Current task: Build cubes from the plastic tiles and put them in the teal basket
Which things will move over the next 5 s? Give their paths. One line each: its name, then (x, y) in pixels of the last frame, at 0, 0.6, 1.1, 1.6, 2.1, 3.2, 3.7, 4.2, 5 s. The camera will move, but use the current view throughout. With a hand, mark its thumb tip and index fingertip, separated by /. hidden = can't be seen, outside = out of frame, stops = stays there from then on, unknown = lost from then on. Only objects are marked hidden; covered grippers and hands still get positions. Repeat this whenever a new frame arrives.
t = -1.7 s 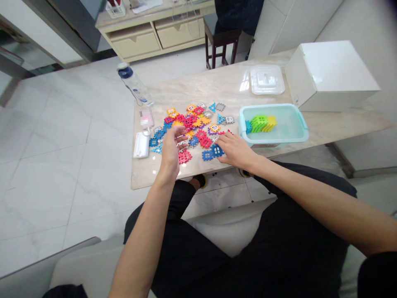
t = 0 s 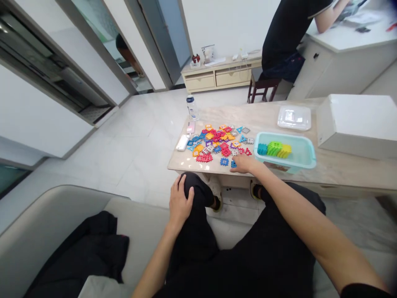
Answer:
stack of blue square tiles: (234, 165) (234, 165) (234, 165) (234, 165) (234, 165) (234, 165) (234, 165) (233, 154) (216, 142)
left hand: (191, 187)/(186, 174) (195, 151)/(196, 151) (195, 141)/(194, 132) (201, 139)/(201, 137) (222, 143)/(219, 146) (211, 143)/(214, 145) (211, 142)/(213, 143) (217, 143)/(217, 143) (217, 141)/(225, 144)
right hand: (231, 169)/(234, 163) (237, 165)/(238, 159) (235, 166)/(234, 161) (224, 164)/(224, 159) (220, 149)/(217, 141) (237, 167)/(237, 162) (236, 169)/(233, 162) (231, 159)/(229, 151) (215, 150)/(212, 137)

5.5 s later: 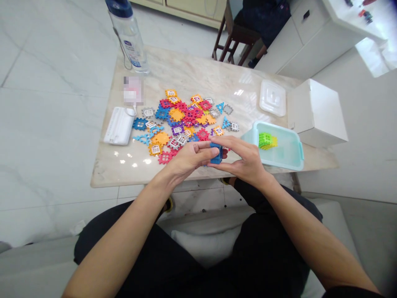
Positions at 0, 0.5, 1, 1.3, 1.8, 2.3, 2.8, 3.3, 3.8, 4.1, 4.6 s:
stack of blue square tiles: (216, 153) (213, 153) (211, 151) (213, 141) (207, 140) (168, 115) (184, 132) (203, 143) (202, 142) (206, 144) (204, 161)
blue square tile: (205, 161) (205, 161) (205, 161) (205, 161) (205, 161) (205, 161) (204, 145) hidden hidden hidden hidden
left hand: (224, 153)/(225, 150) (222, 155)/(222, 148) (219, 149)/(219, 148) (220, 148)/(211, 139) (208, 142)/(203, 140) (168, 114)/(163, 116) (188, 131)/(180, 131) (210, 145)/(203, 146) (206, 144)/(199, 143) (207, 148)/(201, 147) (181, 128)/(178, 128)
right hand: (209, 165)/(209, 141) (211, 161)/(208, 141) (210, 157)/(206, 141) (214, 148)/(210, 132) (206, 150)/(208, 131) (205, 177)/(209, 179) (206, 148)/(207, 142) (202, 152)/(203, 141) (203, 150)/(202, 139) (205, 152)/(204, 140) (205, 167)/(205, 160)

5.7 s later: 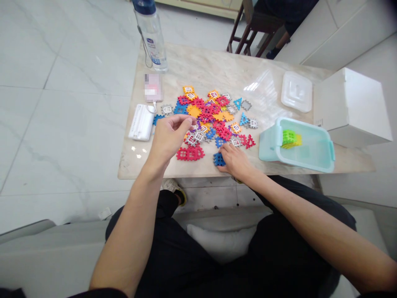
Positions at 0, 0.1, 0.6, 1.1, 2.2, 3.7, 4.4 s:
blue square tile: (158, 120) (158, 120) (158, 120) (158, 120) (195, 131) hidden hidden
left hand: (192, 120)/(197, 122) (190, 120)/(195, 122) (188, 123)/(193, 122) (108, 93)/(121, 90) (173, 116)/(173, 114) (187, 122)/(185, 122) (188, 122)/(187, 122)
right hand: (220, 165)/(220, 157) (220, 165)/(220, 157) (220, 166)/(221, 156) (209, 140)/(207, 132) (192, 124)/(191, 124) (220, 165)/(221, 156) (220, 167)/(217, 158)

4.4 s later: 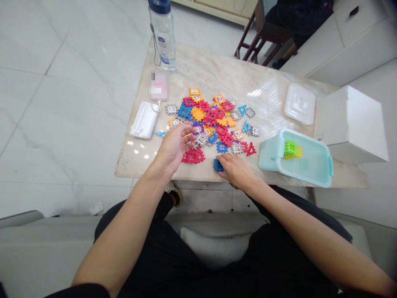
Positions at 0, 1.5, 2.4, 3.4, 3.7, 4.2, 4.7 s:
stack of blue square tiles: (219, 166) (234, 148) (230, 156) (226, 153) (228, 153) (228, 154) (231, 151)
left hand: (193, 126)/(192, 125) (235, 143)/(230, 150) (243, 161)/(237, 155) (237, 158)/(235, 151) (239, 158)/(236, 155) (239, 158)/(237, 154) (242, 154)/(237, 149)
right hand: (219, 172)/(218, 163) (233, 158)/(231, 135) (225, 165)/(222, 144) (227, 162)/(226, 139) (226, 161)/(225, 142) (227, 161)/(225, 145) (229, 157)/(226, 141)

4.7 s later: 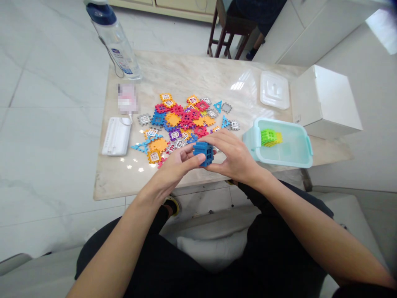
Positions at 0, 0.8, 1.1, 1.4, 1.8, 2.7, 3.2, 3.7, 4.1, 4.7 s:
stack of blue square tiles: (203, 154) (202, 152) (204, 153) (205, 154) (202, 155) (204, 155) (200, 167) stops
left hand: (209, 157)/(210, 151) (204, 153)/(200, 150) (208, 154)/(202, 152) (209, 155)/(203, 152) (207, 156)/(201, 152) (190, 137)/(186, 140) (149, 124)/(156, 127) (150, 125)/(153, 127) (162, 136)/(163, 134) (183, 149)/(174, 139)
right hand: (203, 161)/(195, 145) (205, 160)/(200, 141) (209, 161)/(204, 146) (208, 162)/(203, 150) (204, 162)/(200, 150) (205, 164)/(205, 152) (203, 173)/(203, 164) (203, 174)/(203, 163) (202, 188)/(204, 169) (213, 172)/(215, 162)

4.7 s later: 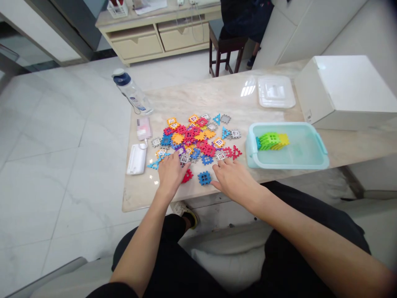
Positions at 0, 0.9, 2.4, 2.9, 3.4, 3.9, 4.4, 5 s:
gray and white square tile: (185, 158) (195, 169) (204, 156) (200, 153) (186, 160) (191, 161) (192, 164) (190, 168)
left hand: (188, 163)/(180, 155) (166, 166)/(168, 161) (187, 169)/(185, 164) (191, 159)/(187, 159) (183, 157)/(187, 159) (192, 161)/(195, 162) (185, 164)/(198, 165) (186, 173)/(199, 166)
right hand: (213, 182)/(215, 172) (197, 172)/(196, 164) (206, 157)/(212, 158) (204, 153)/(203, 152) (194, 166)/(186, 163) (194, 171)/(188, 153) (196, 171)/(183, 154) (193, 175)/(180, 162)

